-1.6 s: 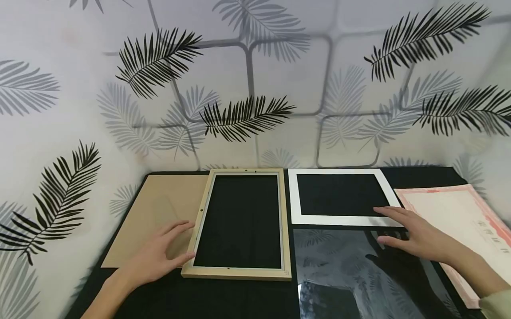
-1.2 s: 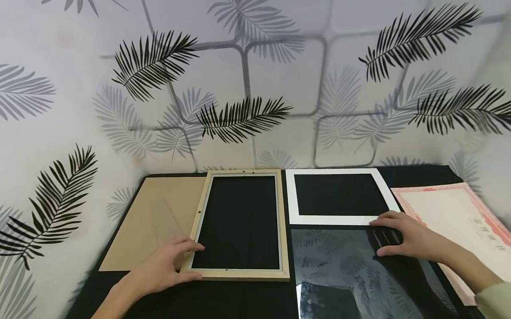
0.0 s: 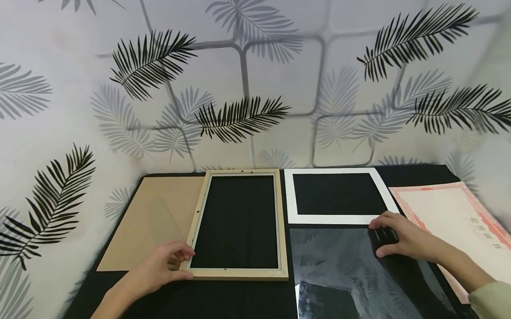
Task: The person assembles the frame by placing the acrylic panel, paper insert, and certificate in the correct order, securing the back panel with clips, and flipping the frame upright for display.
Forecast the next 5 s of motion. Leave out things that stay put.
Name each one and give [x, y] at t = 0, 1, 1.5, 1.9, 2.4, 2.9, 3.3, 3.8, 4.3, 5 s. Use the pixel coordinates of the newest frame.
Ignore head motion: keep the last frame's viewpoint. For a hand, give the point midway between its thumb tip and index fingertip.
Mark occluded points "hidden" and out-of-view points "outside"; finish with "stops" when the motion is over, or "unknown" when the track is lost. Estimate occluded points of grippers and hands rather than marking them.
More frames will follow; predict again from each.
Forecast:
clear acrylic sheet: [363, 272] [364, 272] [367, 270] [369, 264] [361, 238] [359, 224] [343, 216] [323, 206] [315, 203] [304, 199]
right hand: [363, 234] [366, 228] [370, 223] [374, 216] [384, 198] [391, 183] [376, 183] [358, 192] [352, 192] [345, 194]

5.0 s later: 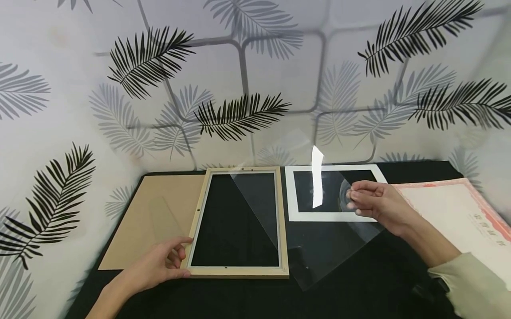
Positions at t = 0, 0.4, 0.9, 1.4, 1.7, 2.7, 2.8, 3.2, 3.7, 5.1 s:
clear acrylic sheet: [304, 197] [290, 200] [275, 206] [265, 210] [260, 212] [249, 214] [248, 214] [244, 214] [244, 212] [238, 214]
right hand: [346, 191] [331, 194] [314, 196] [305, 200] [299, 203] [288, 205] [288, 205] [283, 205] [283, 205] [273, 214]

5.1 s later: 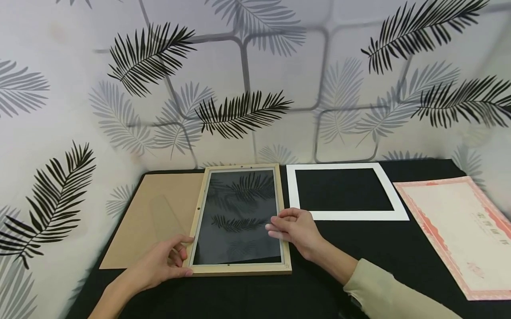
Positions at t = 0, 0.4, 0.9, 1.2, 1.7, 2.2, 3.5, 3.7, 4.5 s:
right hand: [274, 213] [274, 216] [280, 221] [281, 219] [280, 207] [275, 204] [323, 204] [330, 204] [336, 211]

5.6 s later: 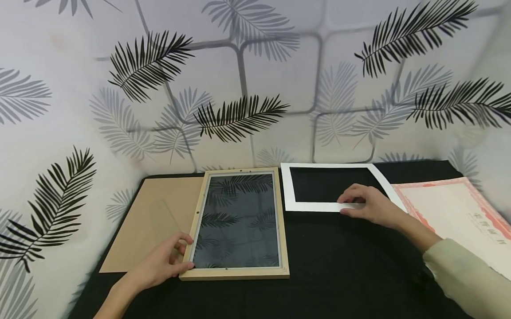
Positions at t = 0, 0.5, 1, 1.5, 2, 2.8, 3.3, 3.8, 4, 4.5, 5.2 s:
white paper mat border: [337, 184] [330, 182] [317, 184] [300, 187] [285, 193] [268, 201] [260, 210] [257, 217] [255, 219] stops
right hand: [334, 205] [329, 204] [318, 205] [305, 209] [293, 214] [280, 221] [278, 229] [279, 233] [280, 233] [281, 231] [284, 230]

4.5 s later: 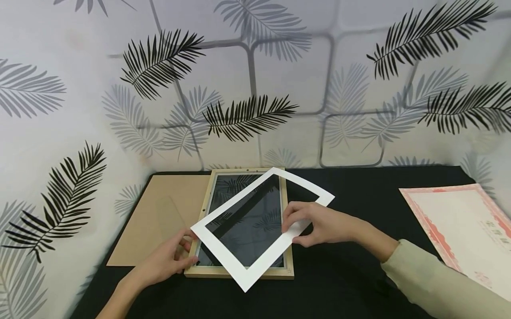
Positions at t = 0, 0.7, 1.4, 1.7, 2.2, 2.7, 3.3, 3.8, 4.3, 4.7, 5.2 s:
right hand: [287, 232] [290, 231] [287, 235] [286, 234] [284, 234] [283, 232] [307, 196] [306, 195] [308, 189] [307, 182] [295, 180]

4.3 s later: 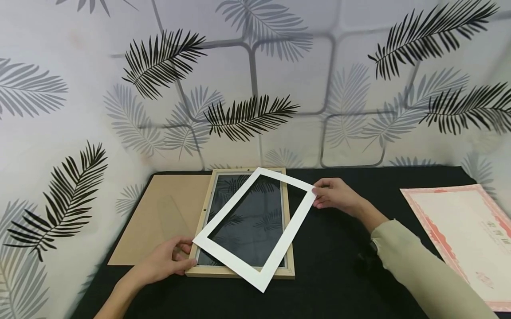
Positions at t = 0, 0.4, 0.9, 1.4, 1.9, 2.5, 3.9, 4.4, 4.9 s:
white paper mat border: [258, 220] [266, 223] [256, 217] [252, 219] [252, 218] [250, 216] [246, 214] stops
right hand: [308, 189] [308, 182] [296, 180] [291, 184] [290, 193] [286, 199] [281, 200] stops

